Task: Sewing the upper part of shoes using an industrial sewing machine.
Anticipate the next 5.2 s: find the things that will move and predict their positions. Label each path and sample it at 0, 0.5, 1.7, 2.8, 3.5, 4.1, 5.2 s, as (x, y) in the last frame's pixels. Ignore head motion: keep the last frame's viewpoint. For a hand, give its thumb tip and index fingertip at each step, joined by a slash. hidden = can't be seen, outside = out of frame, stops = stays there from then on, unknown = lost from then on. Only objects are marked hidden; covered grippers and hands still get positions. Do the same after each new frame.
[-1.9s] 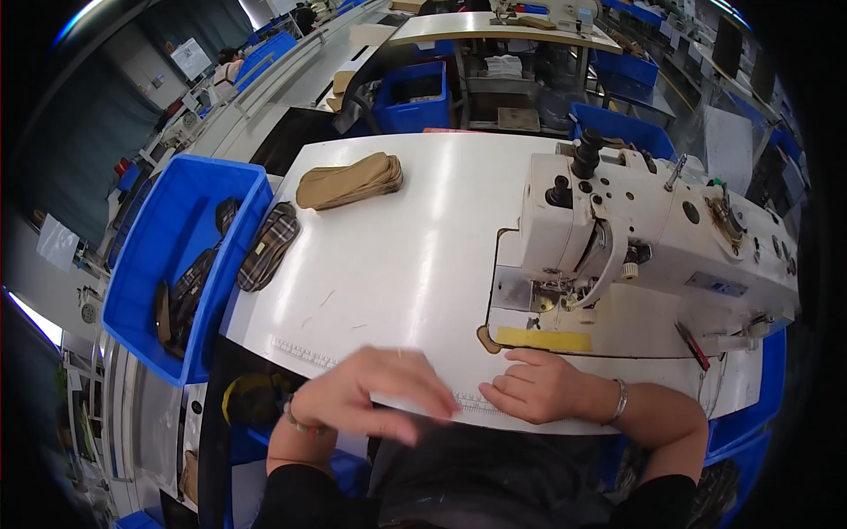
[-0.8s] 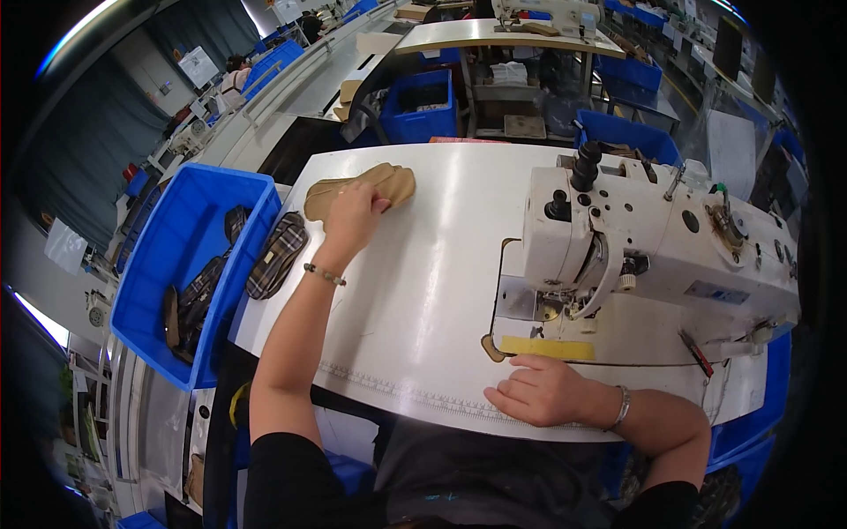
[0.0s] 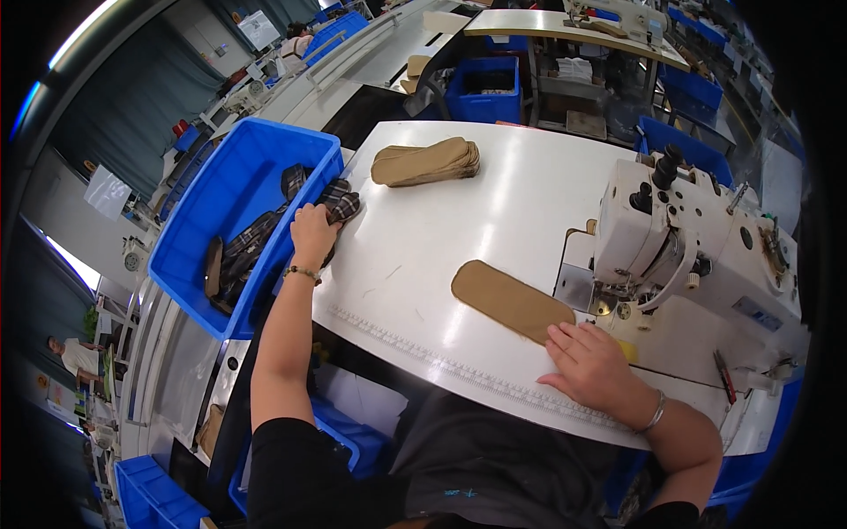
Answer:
dark plaid shoe upper: (331, 216) (489, 277) (570, 385) (516, 401) (513, 415) (515, 429) (514, 431)
left hand: (337, 224)/(324, 214) (468, 255)/(459, 254) (546, 396)/(528, 361) (552, 398)/(553, 391) (566, 390)/(571, 380) (565, 343)/(569, 359) (567, 342)/(567, 354)
right hand: (542, 383)/(553, 343) (527, 412)/(539, 340) (529, 407)/(536, 400) (561, 370)/(566, 373) (587, 355)/(583, 350) (591, 352)/(573, 342) (587, 352)/(573, 345)

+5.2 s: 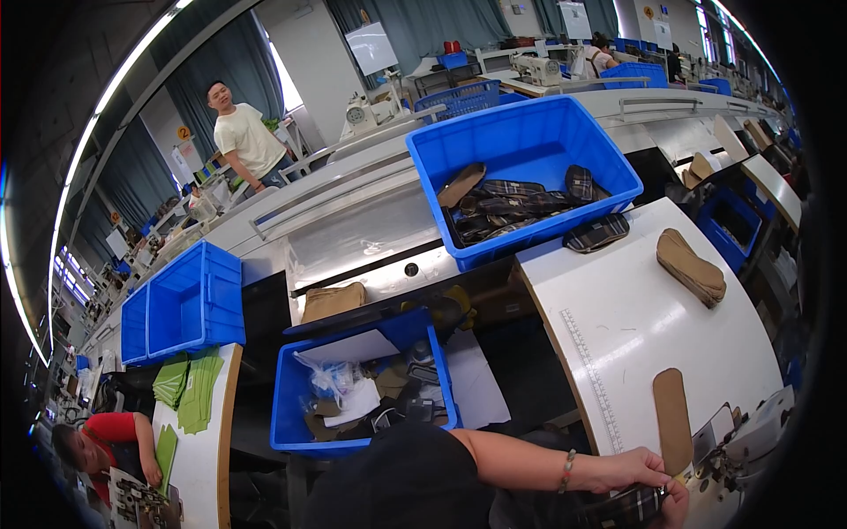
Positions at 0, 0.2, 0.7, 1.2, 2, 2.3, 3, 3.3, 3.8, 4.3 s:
dark plaid shoe upper: (622, 507) (621, 505) (610, 502) (618, 489) (660, 426) (659, 423) (660, 415) (658, 419) (664, 422) (662, 427)
left hand: (669, 475)/(659, 483) (667, 478)/(654, 485) (630, 487)/(623, 483) (645, 480)/(643, 470) (687, 452)/(684, 445) (689, 446)/(687, 439) (677, 457)/(680, 451) (684, 451)/(683, 445) (684, 459)/(684, 456) (685, 460)/(686, 456)
right hand: (667, 493)/(663, 481) (663, 497)/(661, 492) (623, 510)/(628, 508) (620, 507)/(624, 500) (641, 493)/(661, 479) (647, 493)/(664, 476) (644, 500)/(666, 476) (647, 497)/(668, 473) (647, 500)/(667, 479) (650, 500)/(660, 486)

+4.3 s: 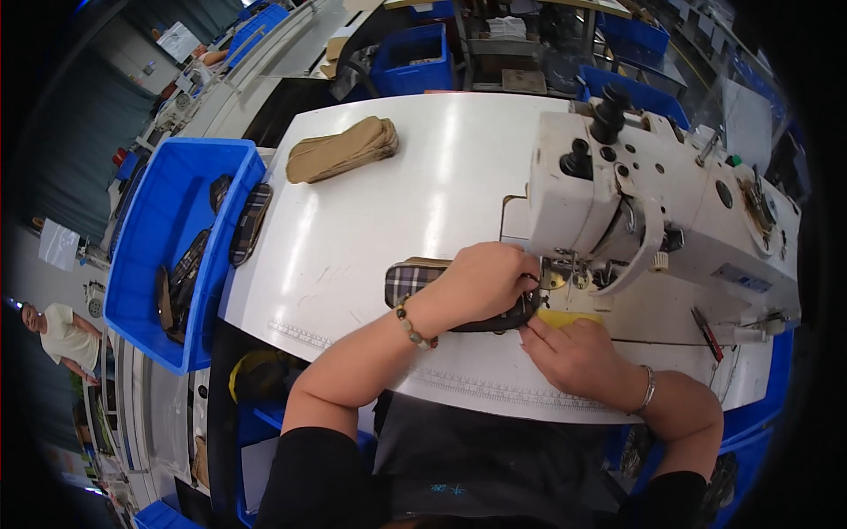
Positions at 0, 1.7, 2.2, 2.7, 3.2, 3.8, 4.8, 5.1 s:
tan oval fabric sole piece: (447, 268) (447, 278) (447, 275) (453, 262) (450, 256) stops
dark plaid shoe upper: (461, 295) (456, 298) (456, 295) (463, 281) (463, 277) (467, 272) stops
left hand: (530, 284)/(527, 279) (517, 295)/(518, 286) (518, 290)/(520, 276) (514, 257)/(523, 240) (524, 250)/(535, 230) (525, 244)/(541, 223) (519, 282)/(512, 273) (517, 286)/(528, 270)
right hand: (539, 350)/(531, 332) (537, 349)/(528, 325) (541, 351)/(529, 321) (547, 317)/(540, 295) (540, 316)/(530, 288) (549, 311)/(541, 283) (541, 298)/(541, 291) (548, 313)/(544, 298)

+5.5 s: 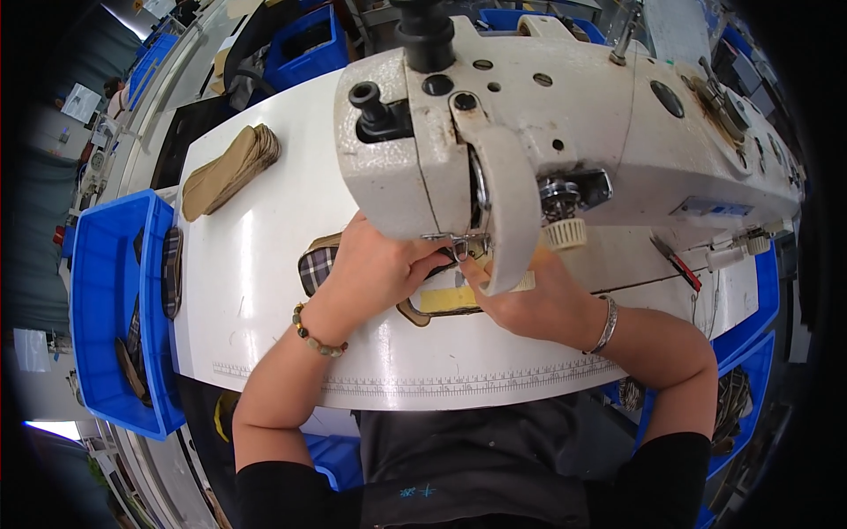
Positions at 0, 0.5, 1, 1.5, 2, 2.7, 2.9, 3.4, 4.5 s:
tan oval fabric sole piece: (363, 243) (357, 240) (359, 239) (360, 239) (361, 243) hidden hidden hidden (387, 317)
dark plaid shoe upper: (377, 261) (376, 256) (374, 254) (374, 253) (375, 254) (387, 300) (395, 297) (392, 314) (413, 319)
left hand: (440, 263)/(450, 239) (441, 259)/(446, 233) (436, 247)/(437, 217) (439, 247)/(434, 213) (436, 245)/(434, 214) (413, 235)/(412, 212) (414, 236)/(418, 208) (414, 245)/(405, 219) (421, 252)/(405, 209)
right hand: (486, 292)/(466, 264) (482, 279)/(467, 261) (483, 284)/(465, 263) (483, 279)/(460, 254) (482, 284)/(493, 282) (480, 283)/(491, 277) (477, 279)/(489, 274) (464, 286)/(454, 271) (456, 340)/(472, 324)

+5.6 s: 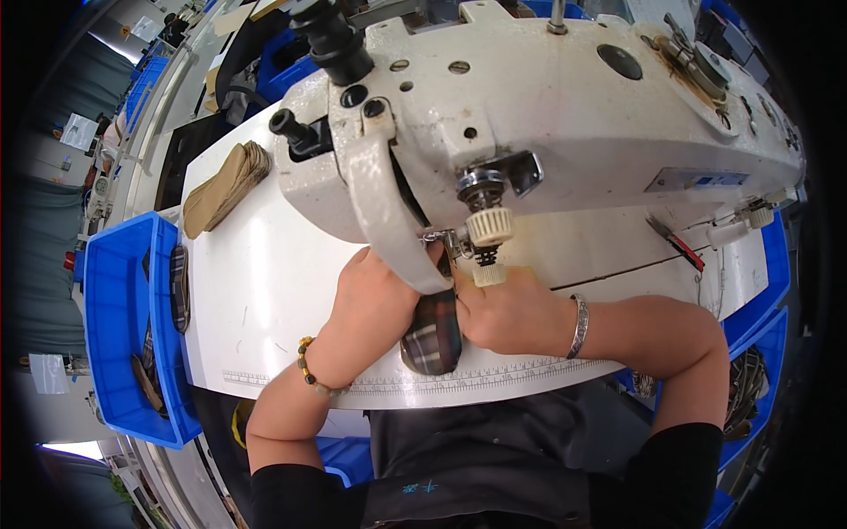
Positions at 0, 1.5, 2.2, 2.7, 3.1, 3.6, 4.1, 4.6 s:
tan oval fabric sole piece: hidden (379, 266) hidden hidden (380, 206) (381, 204) (379, 217) hidden
dark plaid shoe upper: (431, 307) (416, 269) (429, 257) (422, 244) (413, 232) (411, 214) (420, 239) (427, 275)
left hand: (414, 289)/(426, 260) (428, 316)/(445, 279) (420, 307)/(442, 287) (421, 283)/(442, 265) (415, 274)/(432, 257) (422, 272)/(435, 246) (439, 277)/(447, 261) (431, 287)/(440, 272)
right hand: (472, 315)/(482, 309) (465, 324)/(474, 318) (471, 335)/(462, 313) (469, 314)/(462, 299) (474, 271)/(470, 267) (479, 258)/(487, 262) (474, 277)/(472, 273) (479, 313)/(481, 304)

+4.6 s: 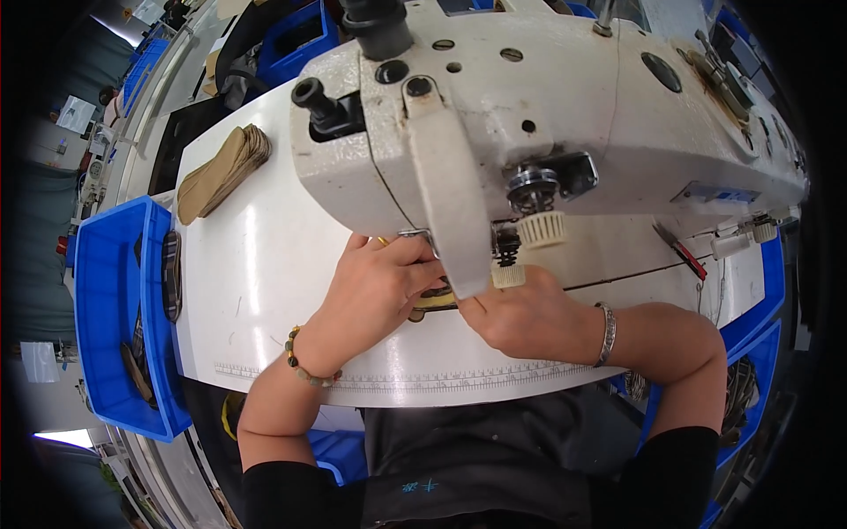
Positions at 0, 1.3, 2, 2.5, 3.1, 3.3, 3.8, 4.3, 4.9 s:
dark plaid shoe upper: (430, 271) (421, 237) (430, 236) (424, 239) (428, 240) (423, 244) (428, 250) (428, 247) (421, 241)
left hand: (434, 283)/(444, 268) (422, 261)/(407, 214) (419, 258)/(429, 242) (433, 250)/(426, 235) (433, 259)/(435, 241) (436, 259)/(437, 239) (435, 259)/(438, 236) (439, 265)/(438, 235) (428, 250)/(430, 224)
right hand: (482, 312)/(485, 303) (468, 259)/(470, 260) (464, 258)/(462, 251) (467, 260)/(455, 253) (487, 289)/(473, 274) (478, 290)/(456, 271) (468, 287)/(450, 267) (474, 287)/(478, 280) (484, 288)/(493, 286)

